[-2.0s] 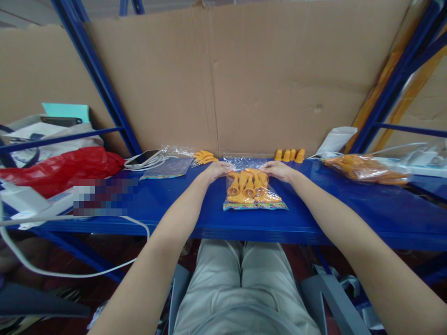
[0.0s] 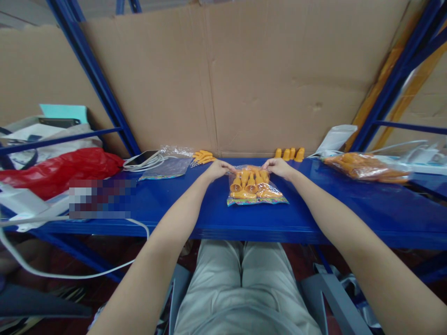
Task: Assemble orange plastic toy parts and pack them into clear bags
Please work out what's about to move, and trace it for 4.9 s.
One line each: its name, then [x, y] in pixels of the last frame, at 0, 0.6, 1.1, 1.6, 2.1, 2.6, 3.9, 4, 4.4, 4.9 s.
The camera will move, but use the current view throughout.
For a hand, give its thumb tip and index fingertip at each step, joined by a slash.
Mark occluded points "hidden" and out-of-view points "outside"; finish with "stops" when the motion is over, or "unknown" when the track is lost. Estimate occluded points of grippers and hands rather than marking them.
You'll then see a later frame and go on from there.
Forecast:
left hand: [229, 173]/[235, 171] [234, 172]/[238, 171] [231, 175]/[238, 173] [233, 178]/[241, 174] [239, 175]/[254, 172] [249, 171]/[254, 167] [242, 169]/[247, 168] [241, 168]/[247, 168] [241, 163]/[246, 162] [245, 171]/[249, 165]
right hand: [266, 171]/[264, 169] [269, 169]/[264, 170] [271, 167]/[265, 169] [272, 166]/[265, 170] [255, 168]/[245, 166] [250, 170]/[246, 174] [254, 169]/[247, 165] [253, 170]/[245, 166] [248, 172]/[241, 169] [257, 160]/[251, 159]

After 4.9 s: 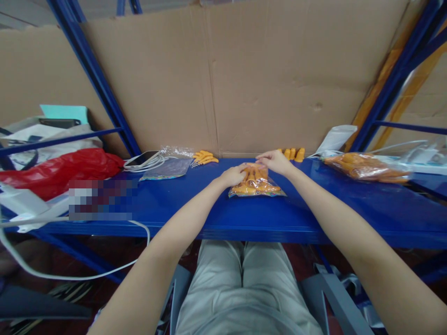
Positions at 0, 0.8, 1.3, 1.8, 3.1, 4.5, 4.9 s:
right hand: [258, 160]/[251, 159] [246, 167]/[243, 162] [246, 168]/[244, 163] [250, 171]/[245, 168] [250, 167]/[251, 169] [254, 165]/[248, 163] [253, 166]/[248, 164]

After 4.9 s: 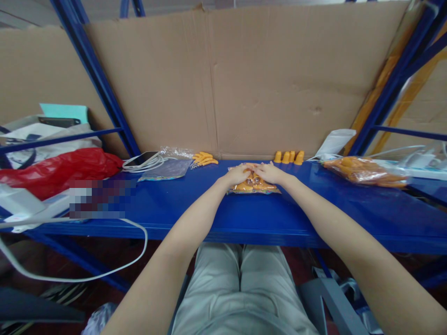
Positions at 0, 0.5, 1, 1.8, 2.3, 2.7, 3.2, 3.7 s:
clear bag of orange toy parts: [253, 181] [253, 180] [254, 181] [254, 180] [253, 181] [254, 182] [256, 186] [256, 189]
left hand: [249, 171]/[253, 169] [248, 170]/[252, 169] [249, 170]/[250, 168] [249, 168]/[247, 163] [249, 170]/[252, 168] [250, 172]/[253, 172] [256, 174]/[257, 178] [259, 173]/[256, 181]
right hand: [253, 168]/[248, 167] [251, 172]/[246, 171] [262, 162]/[256, 166] [254, 165]/[248, 163] [253, 166]/[246, 170] [266, 153]/[262, 167] [264, 164]/[266, 170] [258, 165]/[260, 170]

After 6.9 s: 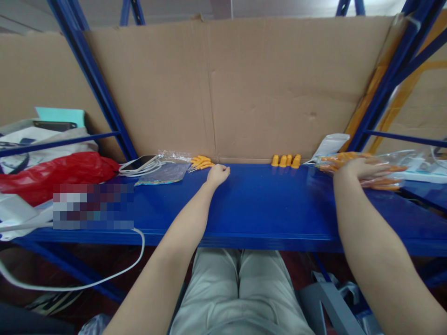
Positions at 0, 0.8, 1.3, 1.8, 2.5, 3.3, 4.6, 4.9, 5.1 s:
orange T-handle with metal spiral: hidden hidden hidden [207, 164] [210, 166] [219, 167] [237, 178] stops
left hand: [229, 168]/[229, 175] [222, 170]/[221, 165] [212, 173]/[200, 165] [211, 174]/[210, 168] [218, 175]/[221, 171] [226, 177]/[229, 172] [237, 178]/[237, 179] stops
right hand: [351, 146]/[362, 135] [304, 156]/[297, 157] [288, 177]/[285, 179] [287, 176]/[282, 177] [286, 175]/[282, 178] [286, 175]/[282, 178] [289, 172]/[283, 170] [292, 174]/[291, 167] [291, 172]/[294, 167]

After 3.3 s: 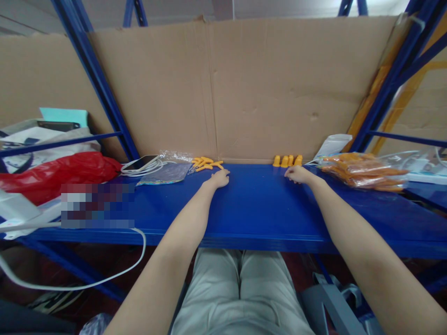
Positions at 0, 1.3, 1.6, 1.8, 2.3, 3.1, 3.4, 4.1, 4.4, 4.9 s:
orange T-handle with metal spiral: [220, 167] [238, 178] stops
orange bell-shaped plastic sleeve: [298, 162] [298, 162] [298, 162] [298, 162] [298, 162] [298, 162] [298, 162] [299, 163] [295, 164] [283, 167]
left hand: [228, 177]/[230, 172] [238, 178]/[238, 179] stops
right hand: [288, 176]/[284, 179] [291, 173]/[285, 170] [293, 174]/[292, 168] [293, 172]/[296, 167] [289, 168]/[291, 165] [289, 167]/[292, 164] [289, 167]/[291, 165] [292, 170]/[292, 168] [288, 169]/[288, 167] [281, 170]/[281, 161]

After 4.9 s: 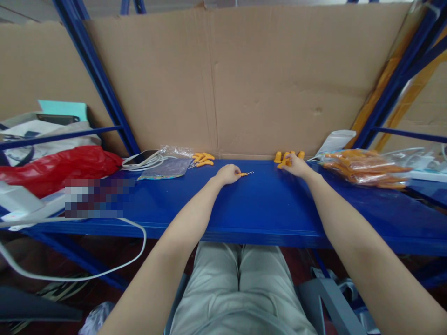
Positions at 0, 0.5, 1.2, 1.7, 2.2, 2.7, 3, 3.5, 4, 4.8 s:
orange bell-shaped plastic sleeve: [284, 164] [284, 164] [277, 166] [268, 166] [267, 166] [261, 167] stops
left hand: [241, 175]/[241, 176] [231, 179]/[228, 176] [235, 174]/[234, 165] [236, 174]/[237, 165] [236, 174]/[237, 165] [237, 175]/[238, 166] [235, 174]/[237, 166] [237, 175]/[238, 167] [239, 174]/[238, 168] [240, 176]/[242, 170]
right hand: [282, 166]/[282, 157] [283, 166]/[282, 160] [276, 167]/[276, 163] [268, 167]/[268, 163] [267, 166]/[266, 163] [261, 166]/[262, 164] [258, 166]/[258, 164] [260, 167]/[259, 161] stops

